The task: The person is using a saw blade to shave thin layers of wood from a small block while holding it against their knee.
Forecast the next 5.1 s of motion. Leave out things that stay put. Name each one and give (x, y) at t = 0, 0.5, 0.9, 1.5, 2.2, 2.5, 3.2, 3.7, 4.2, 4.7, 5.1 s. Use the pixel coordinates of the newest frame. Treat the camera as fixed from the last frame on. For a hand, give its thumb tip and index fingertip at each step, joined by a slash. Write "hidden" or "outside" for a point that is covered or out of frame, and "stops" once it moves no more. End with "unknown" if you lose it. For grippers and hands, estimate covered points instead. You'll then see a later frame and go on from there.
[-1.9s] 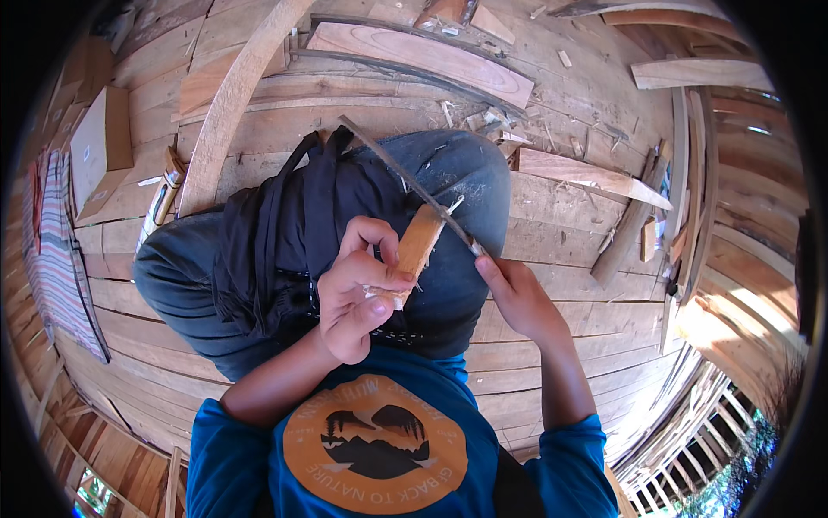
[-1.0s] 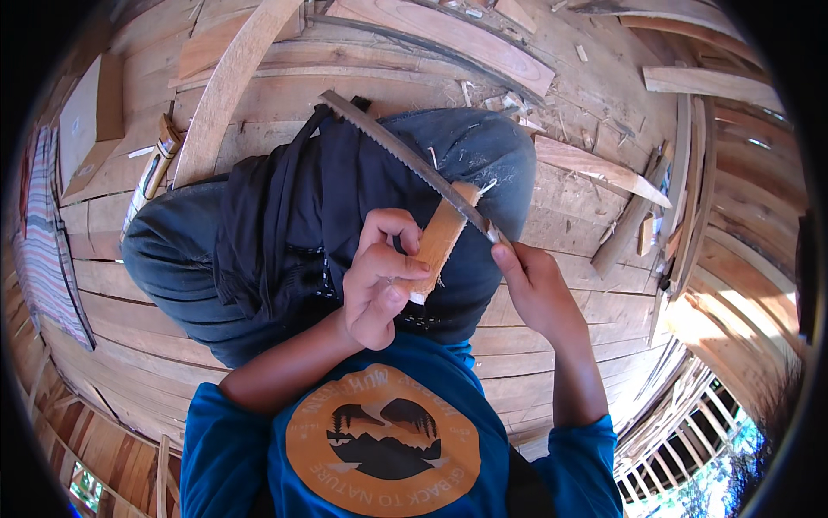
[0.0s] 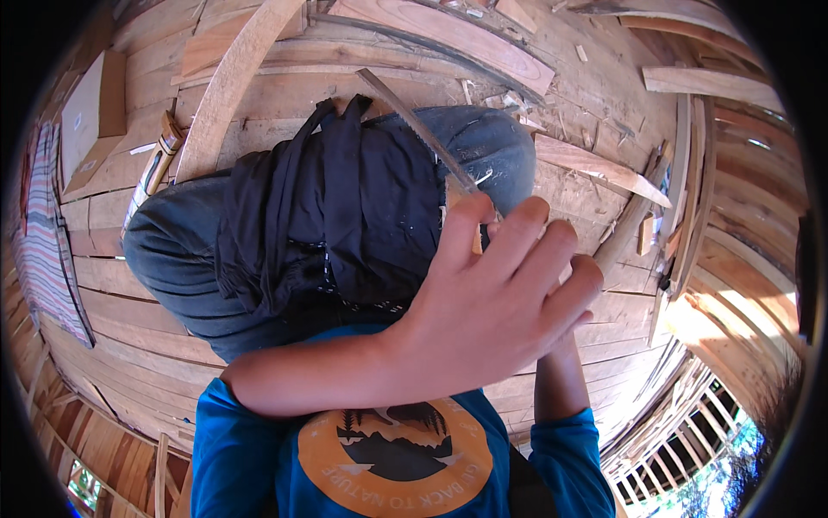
hand saw: (435, 145) (436, 168) (434, 169) (434, 160) (410, 175) (453, 147) (496, 70) (659, 176) (555, 66) (532, 59) (522, 61)
small narrow wood block: (454, 197) (483, 197) (463, 214) (461, 203) (452, 212) (416, 220) (401, 211) (403, 186) (429, 188) (433, 239) (421, 268)
left hand: (572, 319)/(571, 268) (529, 295)/(485, 244) (495, 288)/(457, 247) (489, 271)/(448, 234) (478, 281)/(438, 246) (383, 256)/(353, 228) (382, 241)/(364, 191) (362, 239)/(353, 223) (389, 246)/(392, 233) (371, 325)/(383, 310) (372, 343)/(377, 332)
right hand: (496, 230)/(500, 255) (490, 235)/(504, 261) (494, 225)/(512, 251) (495, 219)/(516, 248) (485, 236)/(504, 257) (501, 229)/(505, 253) (471, 169)/(477, 177) (581, 198)/(583, 197) (495, 180)/(463, 188) (456, 208)/(454, 212) (444, 237)/(439, 236)

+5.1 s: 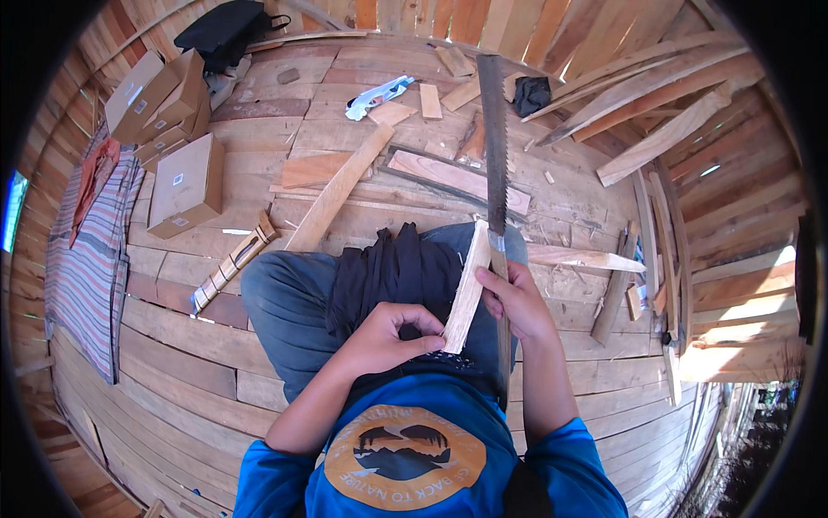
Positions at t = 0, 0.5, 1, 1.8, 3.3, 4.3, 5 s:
hand saw: (497, 181) (495, 177) (505, 170) (483, 179) (506, 230) (477, 241) (501, 235)
small narrow wood block: (467, 287) (472, 281) (483, 258) (469, 264) (501, 239) (518, 244) (517, 257)
left hand: (440, 340)/(443, 336) (445, 301)/(447, 291) (450, 247)/(461, 224) (451, 267)/(449, 257) (482, 266)/(489, 252) (493, 275)/(506, 259) (510, 283)/(520, 263)
right hand: (477, 267)/(473, 275) (479, 261)/(477, 271) (492, 237)/(487, 248) (475, 244)/(474, 255) (537, 276)/(522, 303) (527, 287)/(529, 314) (535, 291)/(525, 325)

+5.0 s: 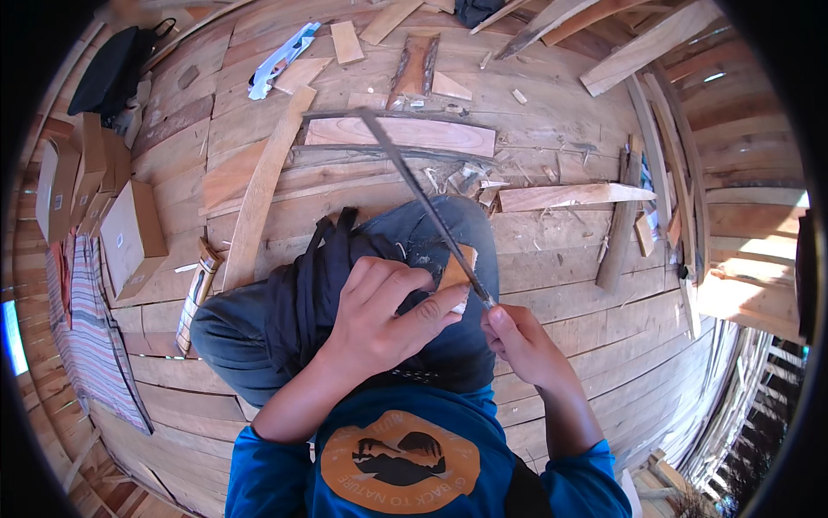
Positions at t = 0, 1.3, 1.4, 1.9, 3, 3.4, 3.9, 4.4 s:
hand saw: (440, 227) (400, 250) (397, 243) (413, 252) (456, 228) (413, 248) (429, 238) (403, 263)
small narrow wood block: (455, 276) (445, 274) (450, 276) (462, 283) (458, 288) (448, 286) (458, 299) (435, 290)
left hand: (451, 314)/(458, 291) (434, 297)/(426, 295) (438, 301)/(430, 297) (458, 321)/(443, 315) (449, 331)/(440, 317) (431, 328)/(421, 313) (445, 350)/(431, 322) (405, 329)/(399, 315)
right hand: (492, 311)/(489, 341) (477, 305)/(486, 332) (476, 302)/(484, 325) (487, 318)/(494, 338) (490, 284)/(498, 317) (476, 296)/(480, 324) (479, 293)/(482, 318) (465, 304)/(475, 328)

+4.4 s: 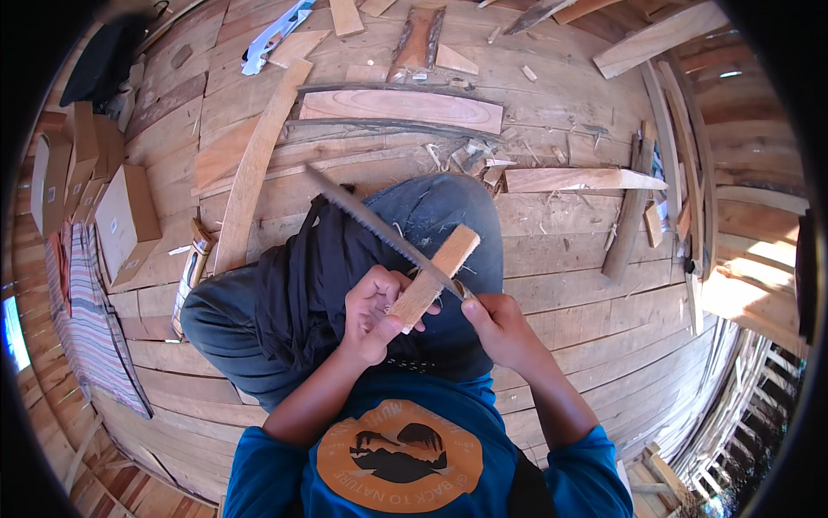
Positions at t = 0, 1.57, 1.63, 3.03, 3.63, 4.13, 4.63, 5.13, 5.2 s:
hand saw: (401, 245) (435, 213) (429, 215) (423, 219) (409, 250) (400, 278) (423, 233) (405, 254) (416, 242)
small narrow wood block: (433, 277) (431, 281) (429, 284) (443, 294) (442, 295) (439, 298) (435, 289) stops
left hand: (399, 321)/(394, 303) (417, 325)/(383, 298) (422, 338)/(384, 315) (444, 365)/(450, 344) (441, 359)/(435, 334) (430, 364)/(427, 329) (415, 348)/(417, 316) (417, 334)/(418, 306) (413, 329)/(412, 309)
right hand: (466, 291)/(477, 316) (483, 285)/(486, 317) (476, 289)/(479, 320) (472, 289)/(478, 318) (482, 315)/(496, 344) (477, 326)/(493, 346) (472, 299)/(474, 325) (463, 315)/(461, 338) (465, 305)/(464, 328)

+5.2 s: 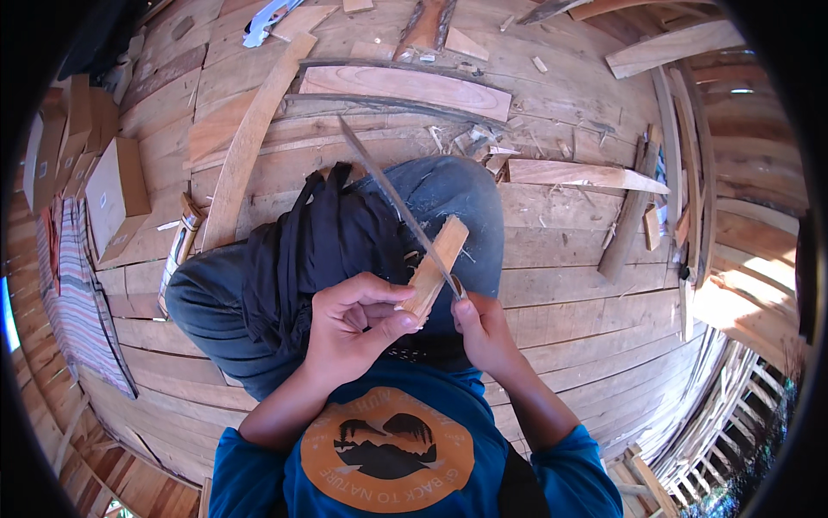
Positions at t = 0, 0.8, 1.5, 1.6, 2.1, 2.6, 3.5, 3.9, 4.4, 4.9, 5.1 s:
hand saw: (414, 225) (459, 197) (379, 239) (366, 243) (442, 210) (358, 260) (368, 245) (373, 235) (385, 233) (421, 207) (373, 231)
small narrow wood block: (435, 269) (451, 279) (424, 266) (422, 262) (429, 277) (418, 264) (414, 259) (417, 264) (420, 269) stops
left hand: (408, 317)/(408, 296) (455, 349)/(445, 316) (384, 317)/(389, 287) (370, 309)/(381, 282) (400, 339)/(403, 306) (365, 309)/(383, 273) (356, 305)/(369, 275) (365, 319)/(364, 287) (373, 318)/(367, 286) (389, 336)/(376, 298) (387, 329)/(377, 293)
right hand: (462, 294)/(458, 317) (472, 276)/(464, 310) (437, 301)/(447, 321) (431, 297)/(445, 316) (462, 275)/(467, 300) (422, 316)/(442, 327) (423, 307)/(439, 317) (428, 305)/(442, 317) (440, 289)/(459, 301) (459, 274)/(473, 294) (435, 296)/(453, 311)

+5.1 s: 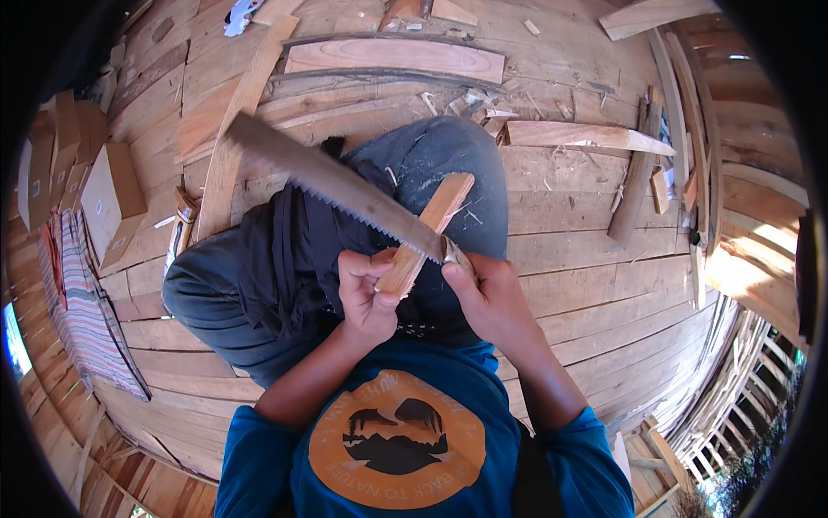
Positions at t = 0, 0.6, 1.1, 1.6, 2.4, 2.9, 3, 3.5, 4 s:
hand saw: (369, 203) (411, 172) (377, 208) (378, 205) (357, 223) (343, 251) (431, 148) (377, 190) (492, 129)
small narrow wood block: (424, 234) (420, 241) (417, 236) (418, 238) (421, 229) (418, 231) (413, 233) (406, 227) (389, 190)
left hand: (389, 304)/(377, 268) (381, 305)/(373, 268) (367, 293)/(366, 265) (373, 299)/(372, 264) (381, 300)/(378, 262) (363, 291)/(364, 258) (362, 291)/(366, 257) (343, 276)/(362, 246) (308, 203)/(347, 211)
right hand: (439, 267)/(460, 283) (461, 239)/(481, 263) (444, 255)/(471, 272) (444, 258)/(469, 272) (449, 258)/(475, 271) (426, 281)/(458, 284) (469, 226)/(490, 250) (442, 253)/(462, 271) (497, 201)/(486, 250)

